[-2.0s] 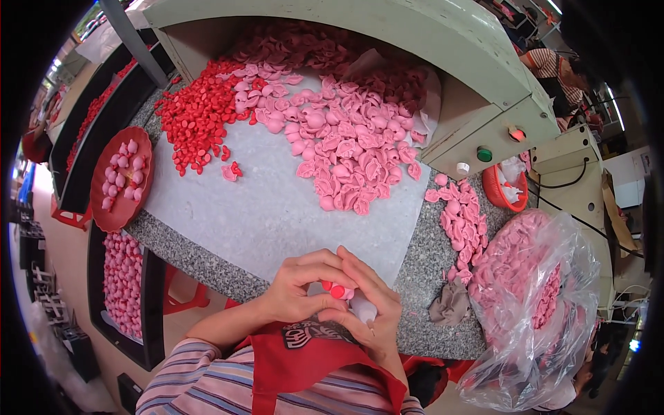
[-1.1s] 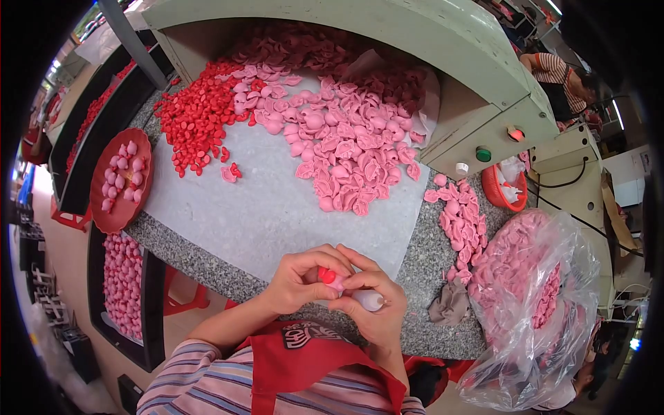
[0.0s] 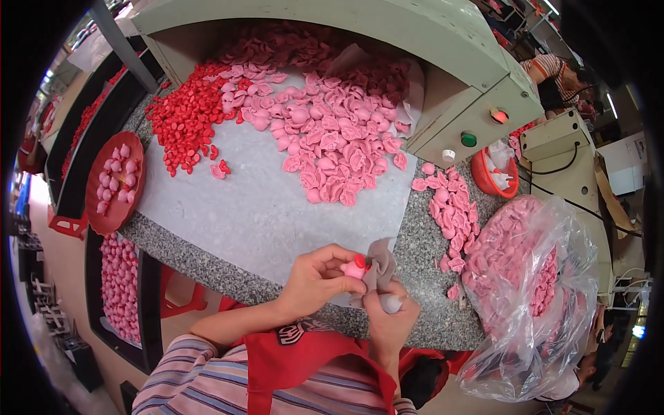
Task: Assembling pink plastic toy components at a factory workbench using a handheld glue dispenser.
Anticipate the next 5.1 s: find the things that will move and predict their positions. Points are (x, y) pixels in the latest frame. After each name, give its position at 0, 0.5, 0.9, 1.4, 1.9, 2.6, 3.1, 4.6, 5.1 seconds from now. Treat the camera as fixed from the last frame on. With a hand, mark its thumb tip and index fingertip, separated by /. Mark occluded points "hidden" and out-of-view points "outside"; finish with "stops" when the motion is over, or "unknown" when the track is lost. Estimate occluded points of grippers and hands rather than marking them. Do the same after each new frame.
round pink toy with red feet: (355, 268) (352, 268) (346, 277) (329, 263) hidden hidden hidden hidden hidden
small white glue bottle: (390, 303) (402, 297) (386, 294) (372, 277) (379, 266) (382, 264) (388, 275) hidden hidden
grey-brown cloth rag: (379, 266) (418, 251) stops
left hand: (357, 288)/(363, 256) (355, 279)/(353, 256) (343, 286)/(346, 265) (337, 276)/(341, 245) (353, 255)/(356, 244) (362, 256)/(364, 241) (359, 260)/(363, 243) (324, 263)/(330, 249) (345, 258)/(349, 244)
right hand: (365, 290)/(370, 286) (379, 282)/(391, 263) (349, 283)/(356, 270) (346, 269)/(347, 263) (362, 254)/(359, 254) (366, 254)/(363, 251) (369, 264)/(370, 259) (333, 260)/(332, 259) (355, 260)/(356, 253)

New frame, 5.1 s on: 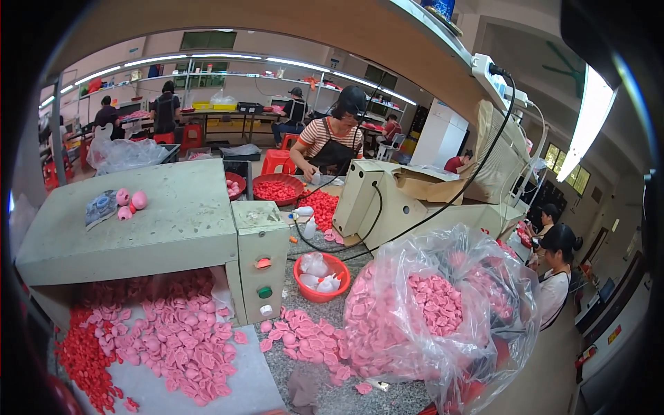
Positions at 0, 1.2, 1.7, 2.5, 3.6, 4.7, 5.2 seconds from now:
round pink toy with red feet: hidden (290, 393) outside outside hidden hidden hidden
pink toy half with red feet: (131, 405) (131, 405) (131, 405) (131, 405) outside outside outside
small white glue bottle: hidden (327, 409) outside outside outside outside outside
left hand: outside (305, 405)/(298, 363) outside outside outside outside outside
right hand: outside (314, 402)/(316, 393) outside/(297, 412) outside outside outside outside

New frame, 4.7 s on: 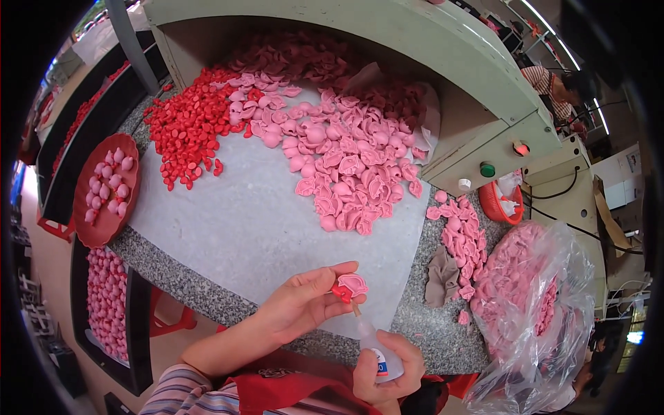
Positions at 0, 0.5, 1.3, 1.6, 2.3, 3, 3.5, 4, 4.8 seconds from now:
pink toy half with red feet: (350, 287) (351, 290) (362, 285) hidden hidden hidden (364, 260) hidden hidden
small white glue bottle: (381, 356) (376, 351) (397, 345) (391, 284) (414, 289) (482, 292) (526, 302) (410, 306) (424, 308)
left hand: (326, 271)/(354, 266) (329, 272)/(356, 268) (338, 267)/(356, 261) (317, 253)/(325, 244) (349, 263)/(357, 256) (342, 253)/(355, 251) (352, 254)/(362, 251) (354, 253)/(363, 254) (341, 245)/(351, 252)
right hand: (364, 348)/(385, 334) (360, 339)/(379, 327) (377, 331)/(397, 315) (383, 283)/(388, 274) (411, 285)/(431, 276) (482, 276)/(506, 265) (531, 286)/(543, 284) (407, 294)/(411, 283) (424, 296)/(435, 287)

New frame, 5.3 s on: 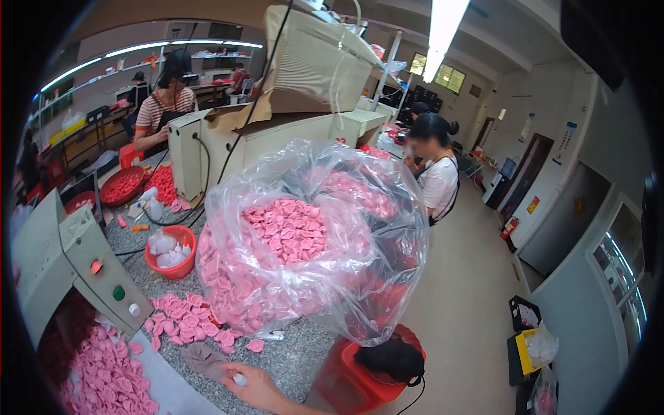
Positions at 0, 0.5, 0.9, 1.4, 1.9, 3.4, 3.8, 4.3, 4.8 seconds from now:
small white glue bottle: (240, 380) (225, 330) (189, 231) (171, 308) (210, 383) (227, 398) outside outside outside
left hand: outside outside outside outside outside outside/(188, 412) outside stops
right hand: (225, 379)/(224, 363) (203, 333)/(206, 303) (166, 244)/(180, 219) (159, 319)/(157, 299) (207, 387)/(203, 373) (224, 408)/(214, 388) outside outside outside

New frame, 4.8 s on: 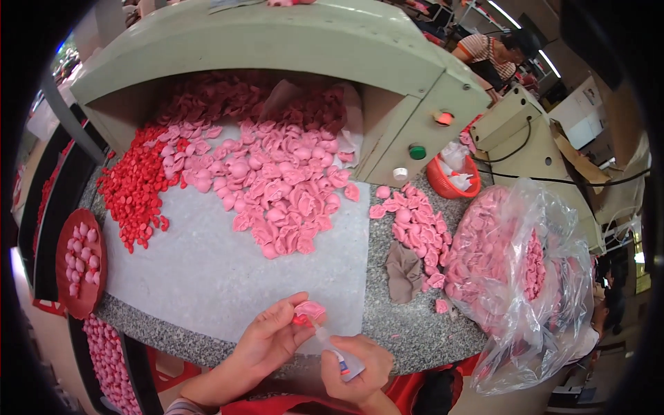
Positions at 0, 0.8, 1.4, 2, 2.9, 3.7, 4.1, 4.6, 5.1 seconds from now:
small white glue bottle: (343, 361) (369, 366) (349, 369) (353, 362) (355, 358) (351, 360) (344, 364) (345, 368) (340, 374)
right hand: (325, 350)/(338, 338) (348, 357)/(362, 344) (333, 357)/(345, 346) (335, 352)/(348, 341) (338, 348)/(352, 335) (333, 349)/(348, 337) (327, 353)/(339, 341) (328, 357)/(338, 345) (326, 363)/(333, 352)

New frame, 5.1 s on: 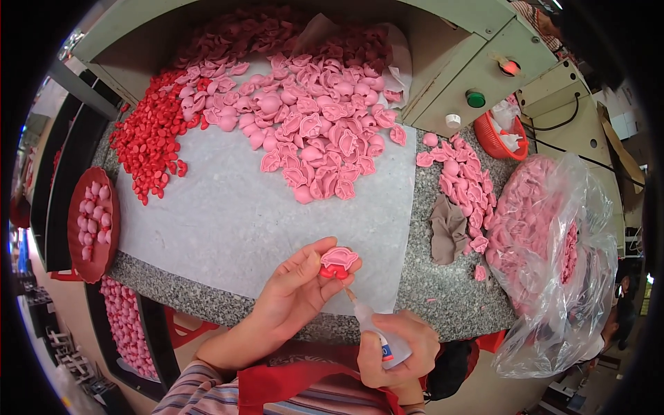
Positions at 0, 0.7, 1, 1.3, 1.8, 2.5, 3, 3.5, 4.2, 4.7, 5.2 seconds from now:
pink toy half with red feet: (338, 262) (343, 267) (344, 269) (347, 265) (348, 271) (319, 250) (345, 271) (351, 277) (356, 288) (351, 290) (348, 298)
small white glue bottle: (384, 342) (382, 339) (379, 338) (391, 336) (487, 287) (394, 290) (387, 313) (389, 320) (389, 330) (376, 338) (389, 324)
pink plastic half shell: (481, 273) (481, 273) (481, 273) (481, 273) (480, 273) (360, 274) (347, 275) (353, 283) (356, 293) (351, 293) (350, 303)
left hand: (314, 253)/(333, 238) (318, 258)/(337, 242) (318, 258)/(342, 248) (323, 259)/(343, 244) (325, 257)/(345, 249) (290, 241)/(309, 228) (320, 265)/(342, 250) (332, 275)/(348, 257) (342, 289)/(357, 272) (351, 306)/(356, 274) (350, 311)/(350, 258)
right hand: (368, 327)/(380, 316) (363, 327)/(377, 315) (358, 325)/(374, 311) (372, 326)/(387, 308) (476, 273)/(485, 277) (374, 283)/(375, 271) (349, 290)/(363, 274) (353, 296)/(368, 285) (353, 302)/(370, 295) (352, 302)/(362, 298) (350, 312)/(362, 292)

